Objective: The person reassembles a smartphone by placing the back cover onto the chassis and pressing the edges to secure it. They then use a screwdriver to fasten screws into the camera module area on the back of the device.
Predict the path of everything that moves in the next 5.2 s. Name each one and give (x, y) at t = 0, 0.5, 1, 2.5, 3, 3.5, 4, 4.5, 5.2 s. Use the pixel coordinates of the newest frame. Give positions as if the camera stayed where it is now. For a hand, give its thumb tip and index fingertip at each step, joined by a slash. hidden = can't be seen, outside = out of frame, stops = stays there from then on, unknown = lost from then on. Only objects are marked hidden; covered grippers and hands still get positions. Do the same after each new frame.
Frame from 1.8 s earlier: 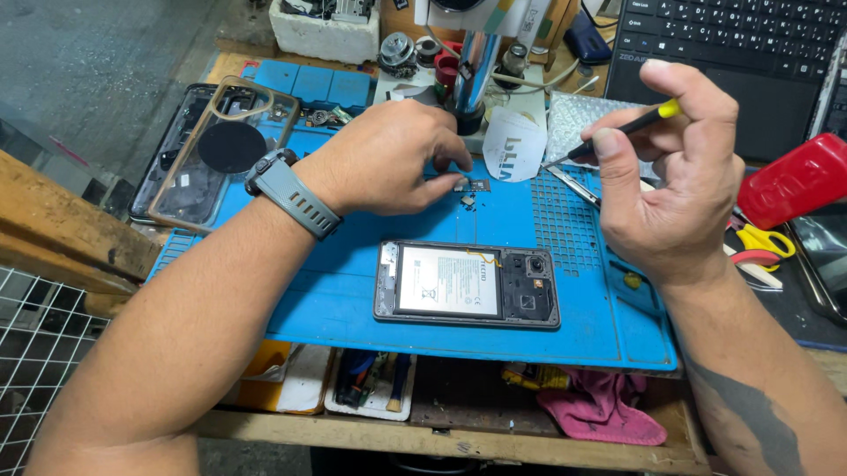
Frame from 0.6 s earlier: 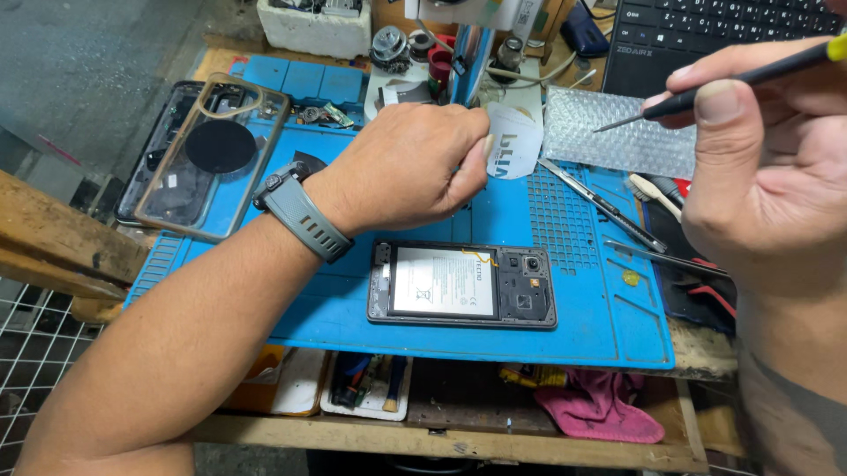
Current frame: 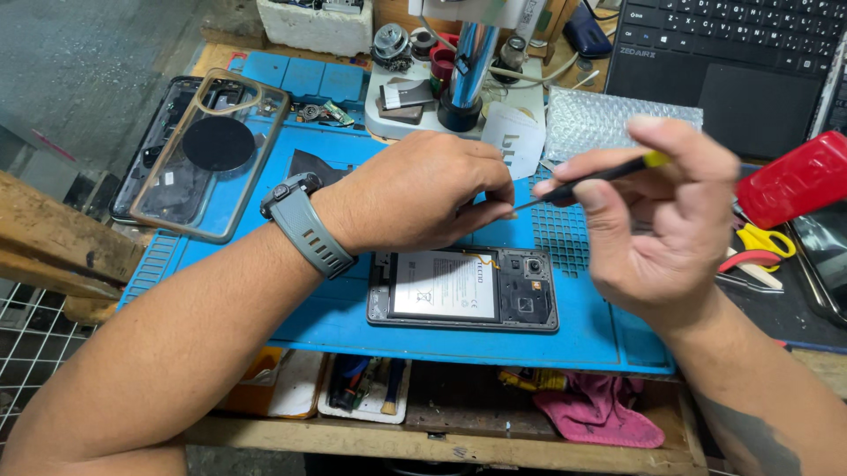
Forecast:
black precision screwdriver with yellow cap: (590, 182) (591, 178) (575, 183) (545, 213) (545, 213) (537, 209) (533, 212) (530, 224) (514, 258)
left hand: (508, 223)/(499, 204) (516, 231)/(496, 210) (512, 235)/(497, 216) (478, 280)/(497, 249) (477, 278)/(494, 246) (477, 291)/(477, 245) (471, 326)/(460, 249) (468, 327)/(456, 245) (406, 346)/(398, 236)
right hand: (586, 185)/(648, 132) (580, 181)/(633, 119) (572, 191)/(607, 133) (533, 233)/(540, 190) (519, 241)/(544, 183) (532, 225)/(545, 166) (531, 236)/(538, 180) (529, 216)/(534, 183) (504, 346)/(494, 244)

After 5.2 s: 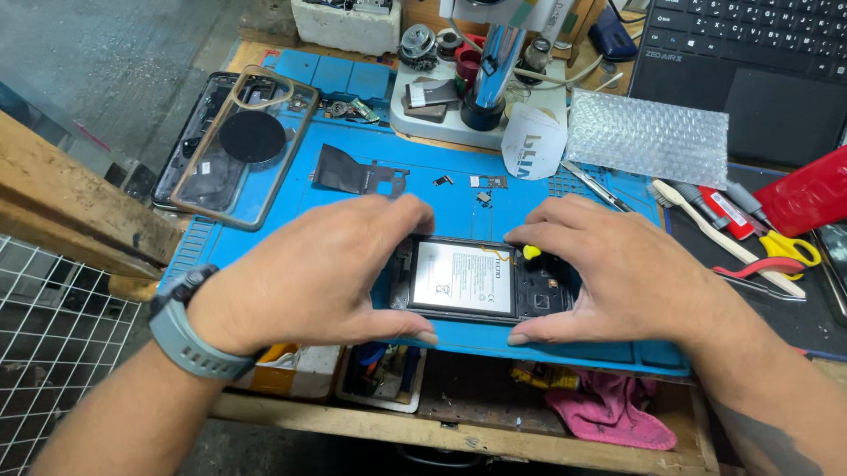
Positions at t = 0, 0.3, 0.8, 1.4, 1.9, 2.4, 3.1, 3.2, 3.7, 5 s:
black precision screwdriver with yellow cap: (533, 253) (530, 261) (577, 273) (573, 165) (543, 187) (546, 186) (576, 171) (578, 170) (648, 192) (594, 235)
left hand: (426, 331)/(423, 226) (425, 327)/(416, 232) (429, 331)/(427, 209) (506, 266)/(552, 227) (464, 159)/(478, 146) (472, 195)/(483, 190) (486, 213)/(489, 200) (490, 207)/(491, 192) (514, 219)/(510, 208) (534, 283)/(550, 250)
right hand: (520, 338)/(513, 239) (513, 337)/(510, 248) (559, 348)/(550, 236) (569, 177)/(565, 159) (552, 179)/(544, 174) (553, 179)/(544, 171) (584, 165)/(574, 155) (587, 165)/(577, 155) (654, 191)/(701, 141) (607, 232)/(629, 183)

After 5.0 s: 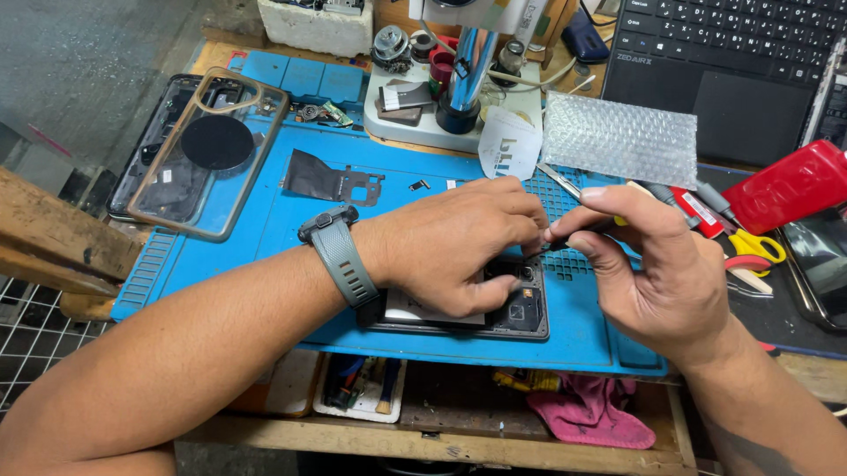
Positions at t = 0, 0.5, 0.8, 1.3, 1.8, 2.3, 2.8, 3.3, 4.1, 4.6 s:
black precision screwdriver with yellow cap: (566, 241) (567, 236) (571, 232) (561, 226) (559, 233) (611, 208) (606, 208) (601, 211) (579, 207) (587, 203)
left hand: (509, 290)/(524, 256) (483, 296)/(520, 257) (487, 294)/(519, 260) (439, 182)/(448, 174) (453, 219)/(451, 205) (463, 219)/(467, 194) (458, 201)/(455, 190) (457, 222)/(466, 203) (454, 232)/(459, 219) (476, 210)/(463, 196)
right hand: (579, 237)/(598, 189) (563, 239)/(573, 192) (548, 247)/(570, 196) (564, 234)/(571, 178) (559, 234)/(567, 196) (615, 197)/(658, 154) (606, 198)/(645, 154) (600, 201)/(640, 157) (577, 197)/(615, 165) (584, 194)/(623, 161)

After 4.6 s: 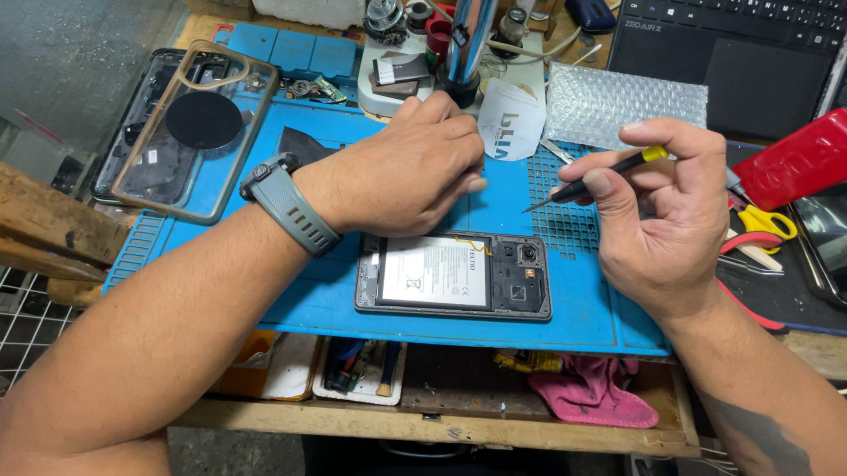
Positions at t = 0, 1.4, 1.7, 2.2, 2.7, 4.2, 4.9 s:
black precision screwdriver with yellow cap: (596, 180) (626, 205) (623, 202) (602, 208) (598, 214) (599, 197) (602, 199)
left hand: (477, 190)/(464, 175) (553, 253)/(535, 229) (553, 256)/(539, 233) (509, 279)/(541, 243) (509, 281)/(538, 241) (462, 193)/(465, 177) (455, 200)/(457, 188)
right hand: (593, 171)/(636, 134) (613, 209)/(668, 164) (609, 206)/(659, 158) (579, 217)/(607, 178) (565, 226)/(598, 186) (594, 197)/(611, 143) (596, 196)/(623, 137)

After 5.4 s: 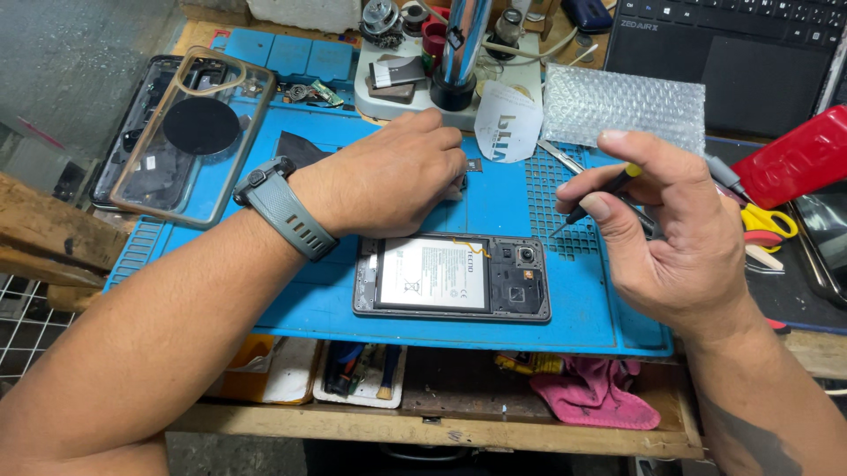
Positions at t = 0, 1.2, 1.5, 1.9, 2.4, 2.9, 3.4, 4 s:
black precision screwdriver with yellow cap: (596, 201) (610, 196) (664, 221) (630, 230) (608, 229) (555, 246) (546, 252) (566, 224)
left hand: (447, 194)/(448, 176) (479, 161)/(455, 151) (518, 237)/(515, 219) (537, 268)/(512, 236) (533, 275)/(511, 242) (501, 335)/(522, 257) (497, 340)/(521, 258) (448, 146)/(451, 126)
right hand: (586, 196)/(611, 138) (606, 194)/(645, 136) (660, 219)/(738, 191) (631, 231)/(703, 188) (606, 232)/(667, 193) (563, 246)/(592, 213) (553, 251)/(581, 225) (558, 251)/(581, 189)

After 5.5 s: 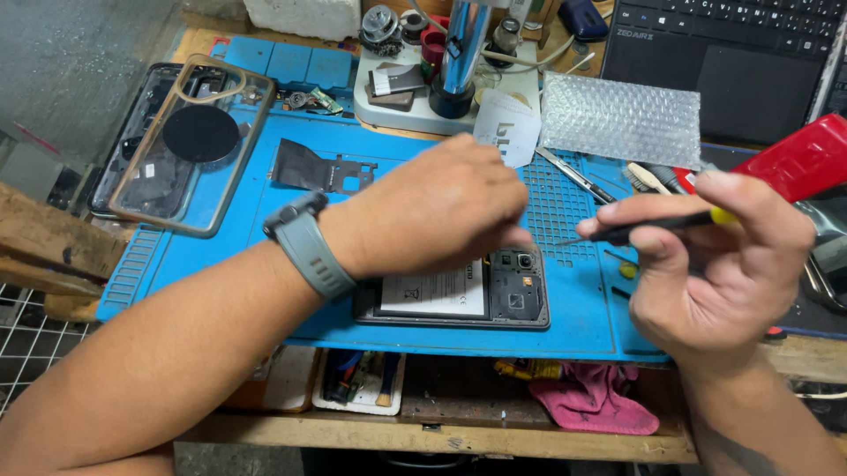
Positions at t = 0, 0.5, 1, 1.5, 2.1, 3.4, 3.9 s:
black precision screwdriver with yellow cap: (643, 229) (649, 249) (630, 254) (592, 257) (571, 259) (587, 245) (640, 230)
left hand: (522, 246)/(498, 220) (555, 287)/(534, 256) (551, 290)/(526, 259) (536, 318)/(548, 263) (517, 332)/(543, 265) (462, 189)/(453, 180) (495, 211)/(469, 195)
right hand: (641, 229)/(709, 193) (649, 248)/(722, 222) (624, 255)/(690, 219) (594, 255)/(638, 222) (571, 259)/(602, 231) (572, 251)/(600, 214) (625, 233)/(697, 199)

